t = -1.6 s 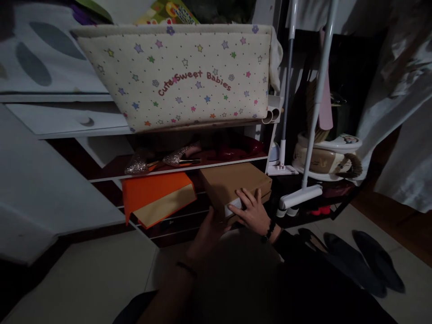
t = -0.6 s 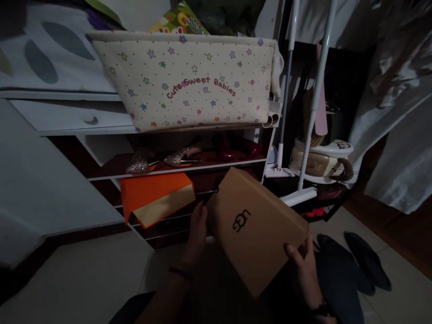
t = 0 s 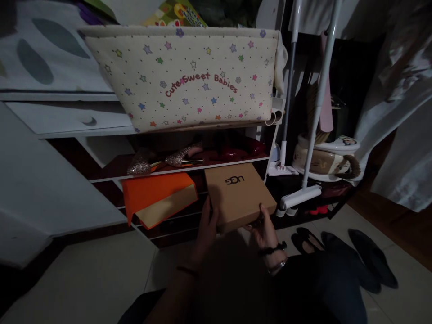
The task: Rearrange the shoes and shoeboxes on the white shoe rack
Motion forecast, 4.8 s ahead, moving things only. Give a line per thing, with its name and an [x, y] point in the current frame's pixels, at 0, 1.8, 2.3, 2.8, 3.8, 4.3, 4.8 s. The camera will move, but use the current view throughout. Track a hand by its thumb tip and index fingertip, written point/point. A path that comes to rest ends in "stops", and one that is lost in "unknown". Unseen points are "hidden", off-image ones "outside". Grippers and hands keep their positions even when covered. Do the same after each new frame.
brown UGG shoebox: [240, 195] [238, 182] stops
orange shoebox: [160, 198] [156, 206] [132, 228] [163, 240] [168, 194] [166, 194] [171, 194]
left hand: [216, 207]/[210, 196] [138, 229]/[151, 218] unknown
right hand: [262, 205]/[258, 205] [163, 230]/[145, 218] [160, 281]/[185, 217] [188, 255]/[204, 227] [174, 190]/[167, 194] [164, 195]/[160, 204] [168, 164]/[173, 148]

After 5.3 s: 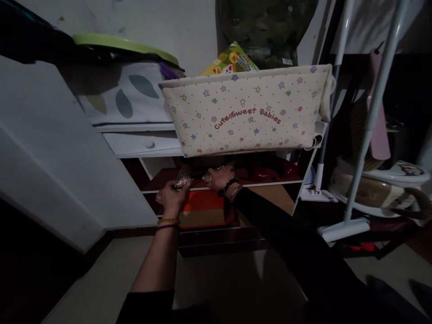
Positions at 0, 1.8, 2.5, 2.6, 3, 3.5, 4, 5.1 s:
glittery high-heeled shoe: [182, 179] [182, 167] [192, 168] [193, 167] [194, 168] stops
glittery high-heeled shoe: [211, 176] hidden [222, 167] stops
dark red glossy shoe: [264, 172] [264, 172] [264, 172] [264, 172] [264, 172] [264, 172] [261, 169] [246, 162]
dark red glossy shoe: [288, 168] [288, 168] [288, 168] [288, 168] [288, 168] [289, 168] [286, 165] [269, 162]
left hand: [189, 183]/[179, 185] [188, 167]/[180, 159] [196, 166]/[189, 156] [196, 166]/[188, 156] [201, 178]/[188, 166] [260, 179]/[262, 163] [256, 178]/[259, 169] [252, 165]/[243, 156]

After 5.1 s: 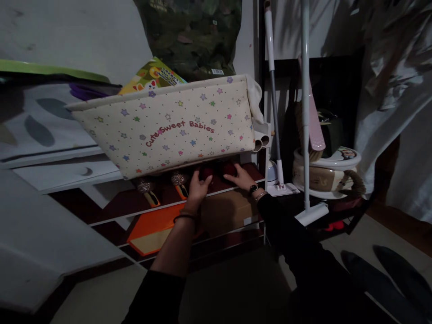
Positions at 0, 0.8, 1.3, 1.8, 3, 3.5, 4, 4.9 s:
glittery high-heeled shoe: [146, 189] [146, 189] [146, 189] [146, 189] [147, 190] [154, 188] stops
left hand: [212, 175]/[204, 167] [212, 175]/[203, 167] [214, 183]/[200, 170] [216, 187]/[202, 170] [161, 195]/[148, 181] [167, 193]/[157, 187] [168, 195]/[157, 185] [199, 210]/[187, 189]

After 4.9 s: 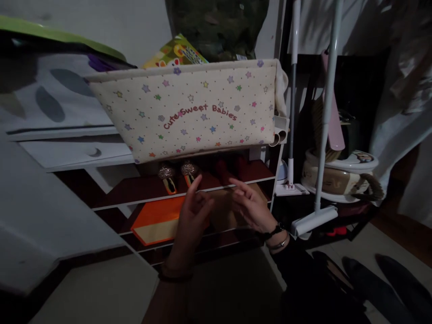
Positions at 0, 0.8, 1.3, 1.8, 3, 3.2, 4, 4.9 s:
brown UGG shoebox: [233, 206] [233, 206] [233, 206] [233, 206] [238, 207] [237, 207] [249, 217] [260, 238]
left hand: [214, 201]/[201, 178] [206, 278]/[190, 213] [210, 272]/[198, 211] [202, 246]/[205, 250] [211, 224]/[213, 223] [215, 221]/[219, 218] [216, 235]/[227, 227] [217, 233]/[220, 226]
right hand: [233, 198]/[232, 181] [264, 264]/[262, 192] [267, 257]/[265, 189] [267, 232]/[259, 231] [253, 220]/[253, 209] [243, 228]/[240, 203] [248, 256]/[237, 247] [284, 279]/[284, 272]

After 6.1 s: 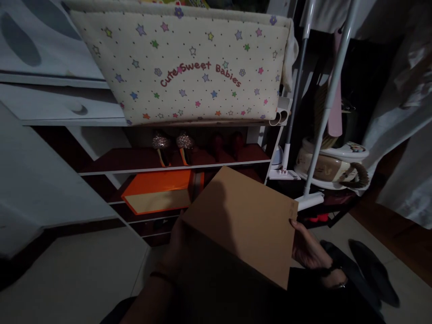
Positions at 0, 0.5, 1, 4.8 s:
brown UGG shoebox: [243, 223] [238, 221] [247, 209] [243, 181]
orange shoebox: [159, 191] [159, 191] [159, 191] [156, 215]
left hand: [191, 210]/[200, 203] [200, 208]/[206, 201] [173, 203]/[178, 204] [141, 221]/[132, 214]
right hand: [289, 222]/[278, 222] [282, 234]/[267, 233] [273, 234]/[264, 230] [193, 229]/[201, 215]

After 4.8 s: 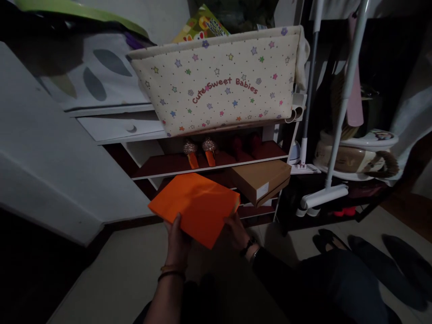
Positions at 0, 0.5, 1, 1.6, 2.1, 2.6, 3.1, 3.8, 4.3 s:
orange shoebox: [194, 207] [189, 188] [195, 182] stops
glittery high-heeled shoe: [190, 150] [190, 150] [190, 150] [170, 155] [172, 157] [169, 163] stops
glittery high-heeled shoe: [209, 148] [209, 148] [209, 148] [196, 152] [205, 157] stops
dark red glossy shoe: [255, 145] [255, 145] [255, 145] [255, 145] [255, 145] [255, 142] [274, 145] stops
right hand: [223, 219]/[228, 208] [204, 189]/[205, 189] [215, 164]/[224, 150] [212, 157]/[197, 144] [236, 158]/[231, 139] [260, 147]/[251, 135] [277, 163]/[268, 144] [281, 178]/[274, 179] [269, 192]/[272, 176]

